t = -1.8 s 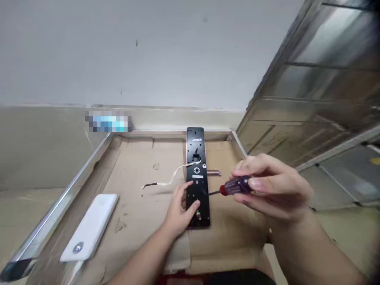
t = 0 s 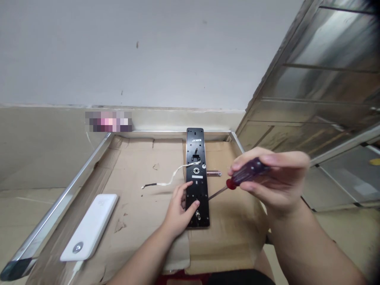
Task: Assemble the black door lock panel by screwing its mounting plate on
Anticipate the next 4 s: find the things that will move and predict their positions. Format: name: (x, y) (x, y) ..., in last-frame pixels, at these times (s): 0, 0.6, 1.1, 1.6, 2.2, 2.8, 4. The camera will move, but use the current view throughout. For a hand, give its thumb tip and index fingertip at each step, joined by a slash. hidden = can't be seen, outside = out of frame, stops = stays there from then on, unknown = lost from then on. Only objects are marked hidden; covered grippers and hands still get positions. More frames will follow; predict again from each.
screwdriver with purple and red handle: (235, 180) (244, 143) (239, 144) (240, 143) (239, 144) (241, 142) (234, 138)
small screw: (142, 196) (142, 196) hidden hidden hidden hidden (187, 147)
left hand: (197, 200)/(193, 184) (182, 209)/(183, 195) (140, 196)/(141, 194) (143, 195)/(144, 198) (148, 194)/(150, 196) (135, 181)/(135, 184) (186, 150)/(183, 150)
right hand: (240, 188)/(269, 162) (259, 135)/(279, 122) (250, 134)/(265, 124) (251, 133)/(265, 124) (250, 133)/(263, 124) (255, 131)/(269, 124) (254, 129)/(265, 131)

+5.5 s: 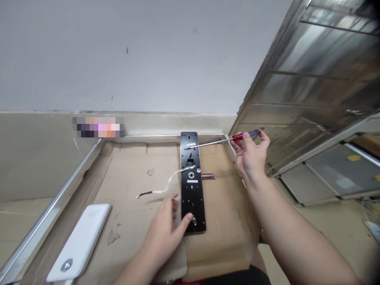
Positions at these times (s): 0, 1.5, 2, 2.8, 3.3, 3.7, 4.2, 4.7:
screwdriver with purple and red handle: (229, 140) (237, 136) (201, 98) (191, 105) (189, 109) (186, 107) (184, 108) (183, 108)
black door lock panel: (192, 181) hidden (196, 194) stops
small screw: (186, 149) (193, 142) (176, 132) (179, 135) (177, 135) (175, 135) stops
right hand: (246, 134)/(260, 134) (252, 130)/(268, 130) (200, 98)/(221, 66) (187, 108)/(200, 80) (181, 111)/(193, 86) (186, 94)/(194, 84) (180, 90)/(191, 88) (178, 90)/(188, 88)

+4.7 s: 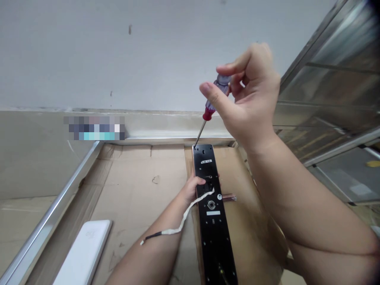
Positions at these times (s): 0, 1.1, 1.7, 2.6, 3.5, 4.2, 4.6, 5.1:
screwdriver with purple and red handle: (210, 111) (208, 109) (207, 111) (205, 112) (207, 114) (228, 109) (242, 106) (245, 180)
black door lock panel: (213, 212) (213, 213) (213, 213) (212, 213) (212, 214) (211, 214) (211, 214) (197, 192)
left hand: (206, 183)/(214, 172) (206, 182)/(215, 175) (206, 183)/(214, 171) (205, 183)/(213, 173) (205, 182)/(214, 174) (205, 183)/(212, 173) (203, 181)/(208, 166) (193, 163)/(197, 154)
right hand: (209, 85)/(220, 82) (210, 83)/(221, 86) (205, 82)/(219, 84) (204, 81)/(216, 87) (200, 90)/(220, 89) unknown

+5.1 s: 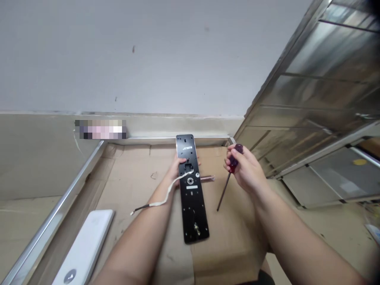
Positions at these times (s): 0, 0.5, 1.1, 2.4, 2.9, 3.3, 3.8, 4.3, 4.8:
screwdriver with purple and red handle: (230, 173) (230, 168) (234, 180) (220, 205) (217, 198) (220, 194) (221, 192) (222, 192) (225, 196)
black door lock panel: (191, 187) (187, 178) stops
left hand: (187, 160)/(192, 153) (182, 149)/(192, 150) (180, 172)/(178, 166) (189, 178)/(185, 168) (191, 183)/(180, 167) (189, 190)/(183, 175) (193, 199)/(195, 189) (193, 200)/(195, 190) (193, 200)/(196, 193)
right hand: (231, 151)/(230, 151) (237, 150)/(236, 147) (277, 158)/(249, 166) (253, 205)/(222, 201) (257, 191)/(223, 200) (264, 188)/(233, 183) (264, 179)/(237, 180) (263, 187)/(241, 179) (279, 179)/(237, 187)

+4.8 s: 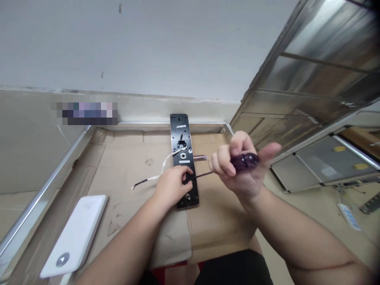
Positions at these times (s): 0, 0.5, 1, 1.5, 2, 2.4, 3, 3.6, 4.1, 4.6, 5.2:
screwdriver with purple and red handle: (224, 167) (223, 164) (222, 163) (220, 168) (225, 165) (225, 165) (222, 172) (217, 170) (226, 157) (225, 154) (225, 154)
right hand: (280, 142)/(237, 157) (265, 134)/(230, 154) (266, 132)/(231, 156) (257, 137)/(226, 173) (278, 132)/(242, 164) (274, 132)/(243, 165) (274, 165)/(238, 164) (254, 153)/(227, 170) (255, 133)/(237, 148) (238, 128)/(231, 140) (238, 128)/(231, 139)

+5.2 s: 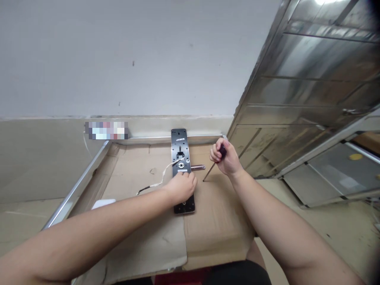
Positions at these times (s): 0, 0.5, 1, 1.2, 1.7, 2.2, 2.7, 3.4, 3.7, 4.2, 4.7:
screwdriver with purple and red handle: (215, 163) (215, 163) (214, 163) (214, 163) (212, 162) (218, 157) (219, 145) (218, 146) (217, 148) (215, 146) (203, 157)
small screw: hidden hidden hidden (189, 163) (185, 165) (184, 163) (183, 161) (183, 162) (184, 163) (184, 160) (176, 172)
left hand: (192, 187)/(191, 184) (195, 186)/(193, 181) (189, 161)/(189, 167) (190, 162)/(189, 166) (190, 167)/(186, 169) (186, 167)/(184, 165) (184, 164)/(182, 163) (183, 165)/(182, 164) (184, 167)/(185, 167) (177, 168)/(176, 155) (175, 168)/(172, 159)
right hand: (224, 140)/(221, 150) (224, 140)/(220, 150) (222, 142)/(220, 150) (222, 142)/(220, 151) (213, 149)/(215, 155) (217, 151)/(220, 148) (228, 136)/(232, 137) (227, 135)/(229, 138) (224, 136)/(226, 140) (216, 144)/(231, 130) (203, 162)/(221, 143)

